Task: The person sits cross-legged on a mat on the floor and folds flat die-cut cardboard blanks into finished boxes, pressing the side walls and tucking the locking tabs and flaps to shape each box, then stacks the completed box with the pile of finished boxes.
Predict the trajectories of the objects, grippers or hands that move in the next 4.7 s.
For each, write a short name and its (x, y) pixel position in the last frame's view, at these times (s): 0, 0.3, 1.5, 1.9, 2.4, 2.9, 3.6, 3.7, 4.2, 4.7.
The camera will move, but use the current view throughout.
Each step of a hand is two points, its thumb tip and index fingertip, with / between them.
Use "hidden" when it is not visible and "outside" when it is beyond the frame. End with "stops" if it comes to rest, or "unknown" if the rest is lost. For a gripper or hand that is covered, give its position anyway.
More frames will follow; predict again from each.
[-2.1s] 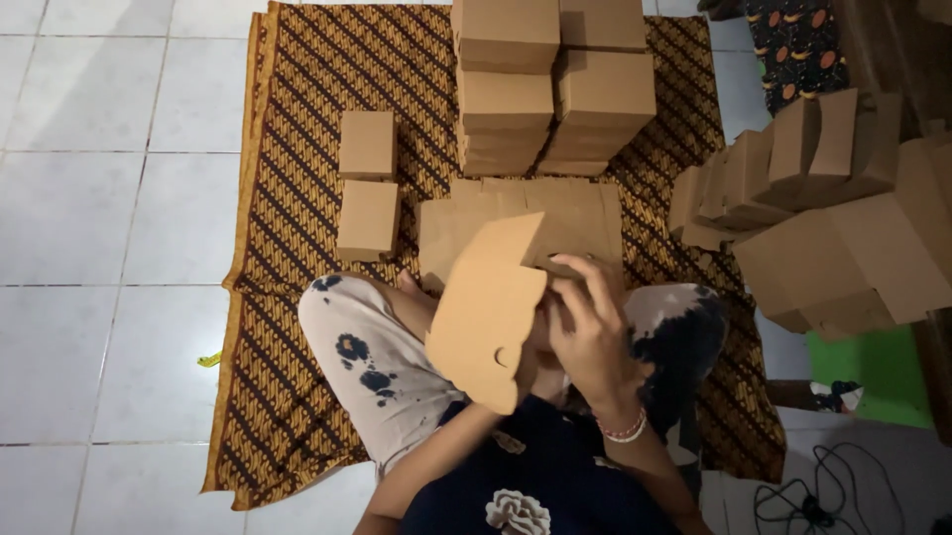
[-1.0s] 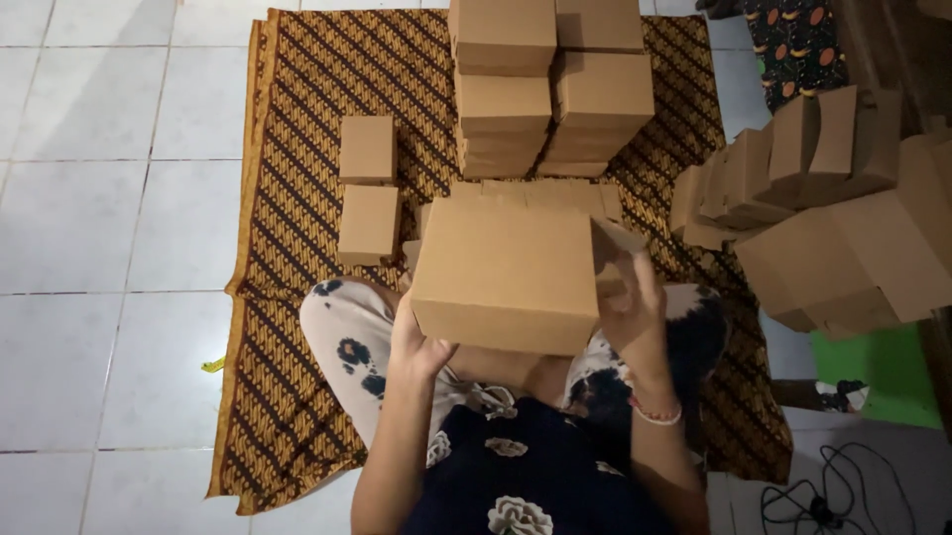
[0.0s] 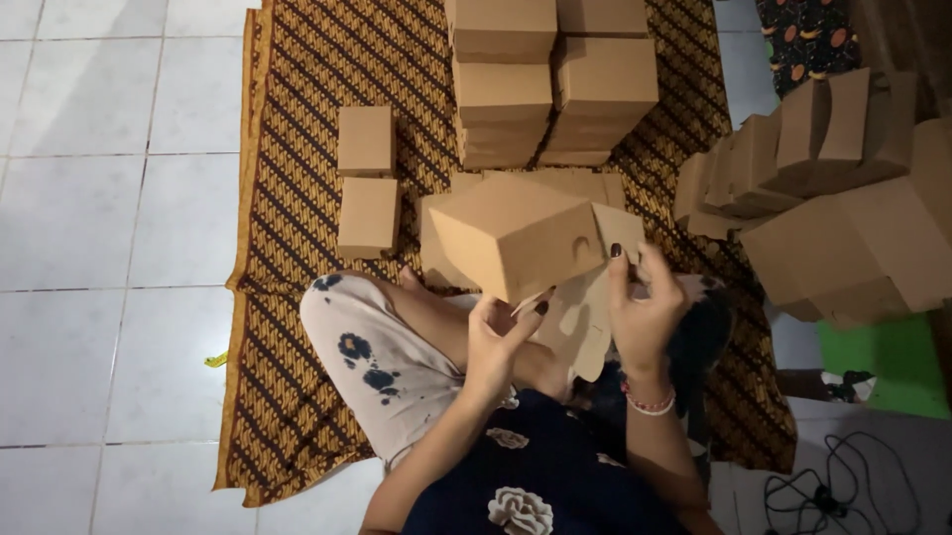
left hand: (538, 319)/(522, 287) (481, 278)/(493, 270) (488, 275)/(499, 273) (549, 305)/(512, 250) (541, 291)/(540, 277) (530, 282)/(535, 272) (532, 284)/(533, 270) (534, 283)/(534, 268) (541, 285)/(536, 267) (548, 295)/(540, 268)
right hand: (616, 253)/(631, 243) (609, 249)/(598, 233) (559, 280)/(571, 272) (562, 268)/(558, 271) (577, 267)/(567, 268) (572, 268)/(565, 270) (557, 274)/(553, 276) stops

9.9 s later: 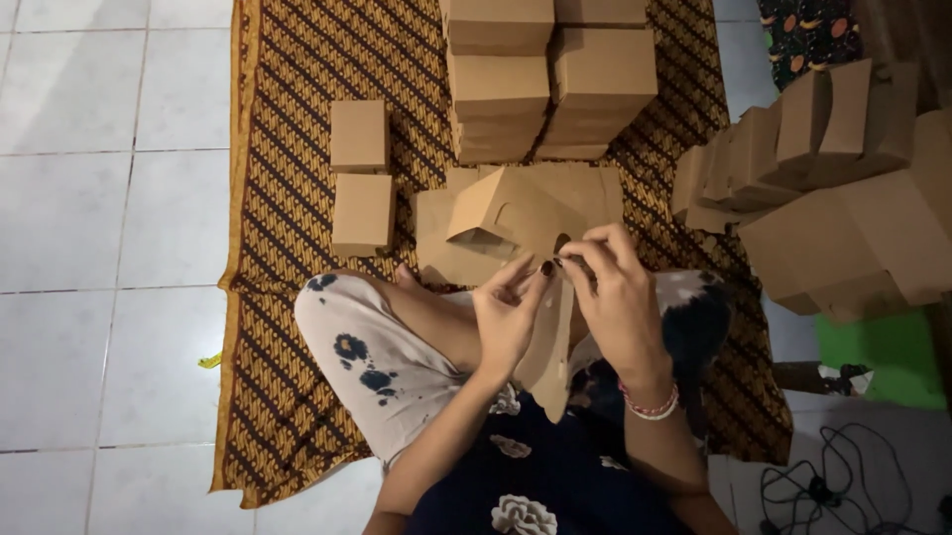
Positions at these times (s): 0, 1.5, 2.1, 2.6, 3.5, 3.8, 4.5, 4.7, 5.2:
partly folded brown cardboard box: (524, 242) (519, 241) (492, 234) (502, 236) (500, 234) (499, 230) (503, 230) stops
left hand: (547, 274)/(529, 252) (545, 278)/(525, 252) (523, 264)/(518, 247) (538, 273)/(526, 244) (532, 266)/(519, 242) stops
right hand: (565, 259)/(568, 258) (567, 266)/(564, 266) (545, 250)/(534, 251) (548, 247)/(551, 251) (542, 251)/(544, 255) (541, 252)/(543, 256) (549, 247)/(550, 251) (551, 250)/(553, 254) (543, 250)/(546, 254)

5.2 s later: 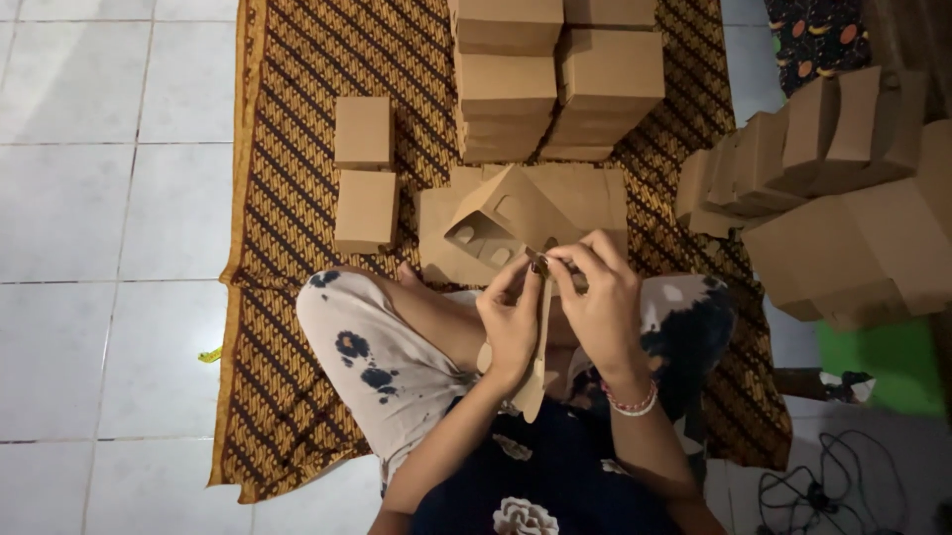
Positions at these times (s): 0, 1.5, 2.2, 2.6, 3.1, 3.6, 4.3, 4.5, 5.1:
partly folded brown cardboard box: (515, 238) (522, 238) (518, 244) (516, 246) (519, 255) (513, 261) (488, 248) (485, 243) (488, 238)
left hand: (538, 269)/(537, 252) (533, 279)/(539, 254) (540, 273)/(523, 251) (541, 269)/(517, 249) (540, 279)/(515, 258) (535, 280)/(517, 261) (500, 248)/(497, 254) (497, 258)/(492, 269) (500, 246)/(497, 254)
right hand: (549, 256)/(552, 260) (544, 271)/(544, 273) (538, 273)/(537, 266) (542, 275)/(536, 262) (541, 280)/(539, 271) (539, 278)/(536, 273) (541, 302)/(544, 276) (533, 302)/(545, 278) (542, 303)/(553, 292)

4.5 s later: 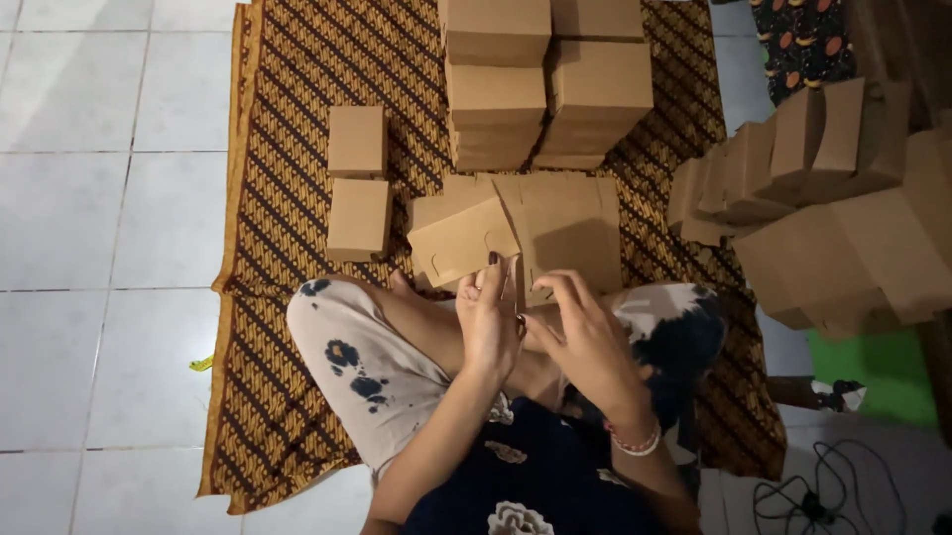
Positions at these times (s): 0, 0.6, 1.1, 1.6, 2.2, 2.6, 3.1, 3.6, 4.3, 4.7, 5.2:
partly folded brown cardboard box: (479, 256) (482, 250) (471, 247) (478, 253) (503, 263) (498, 285) (514, 258) (501, 305) (491, 293) (494, 285) (490, 273)
left hand: (490, 270)/(486, 281) (493, 258)/(491, 266) (467, 243)/(468, 279) (499, 255)/(490, 261) (548, 320)/(529, 295) (583, 355)/(555, 330) (567, 334)/(569, 320) (558, 305)/(568, 304) (545, 293)/(556, 289) (541, 288)/(550, 286) (542, 281)/(551, 282)
right hand: (525, 315)/(538, 291) (535, 315)/(546, 304) (563, 286)/(567, 285) (557, 295)/(561, 297) (557, 298)/(558, 308) (547, 295)/(550, 303) (569, 279)/(564, 287) (563, 283)/(564, 285) (555, 285)/(557, 285) stops

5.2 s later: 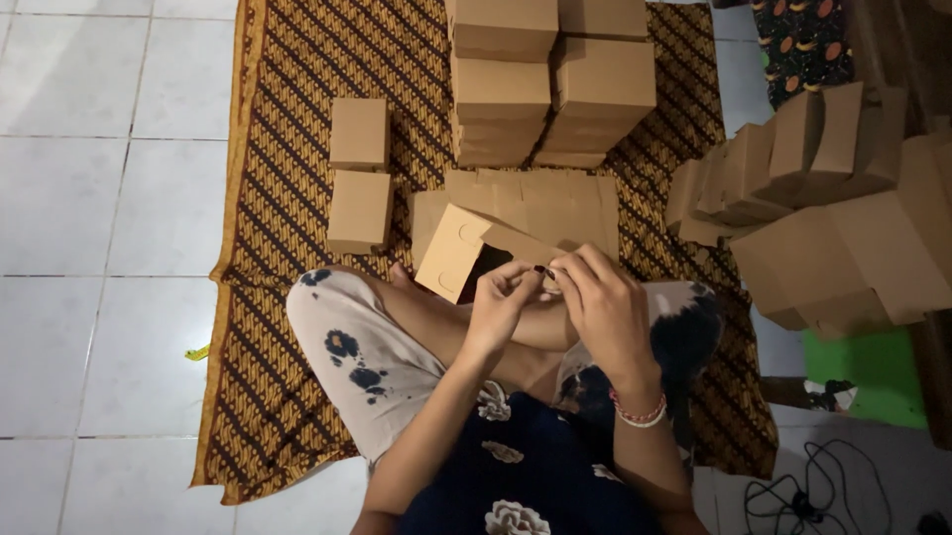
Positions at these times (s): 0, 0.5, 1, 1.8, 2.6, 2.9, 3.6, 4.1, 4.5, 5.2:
partly folded brown cardboard box: (491, 263) (490, 270) (493, 265) (495, 256) (498, 258) (504, 263) (493, 248) (495, 237) (509, 255) (529, 273)
left hand: (542, 272)/(552, 274) (548, 280)/(555, 267) (557, 296)/(544, 264) (555, 291)/(544, 261) (550, 289)/(544, 264) (545, 288)/(545, 271) (530, 270)/(533, 267) (437, 254)/(444, 250) (404, 246)/(422, 240) (551, 283)/(537, 263)
right hand: (553, 269)/(557, 272) (557, 265)/(564, 266) (561, 261)/(569, 263) (561, 268)/(563, 267) (559, 269)/(567, 265) (560, 269)/(567, 268) (539, 281)/(542, 277) (581, 266)/(615, 217) (593, 253)/(602, 233) (602, 247)/(599, 249)

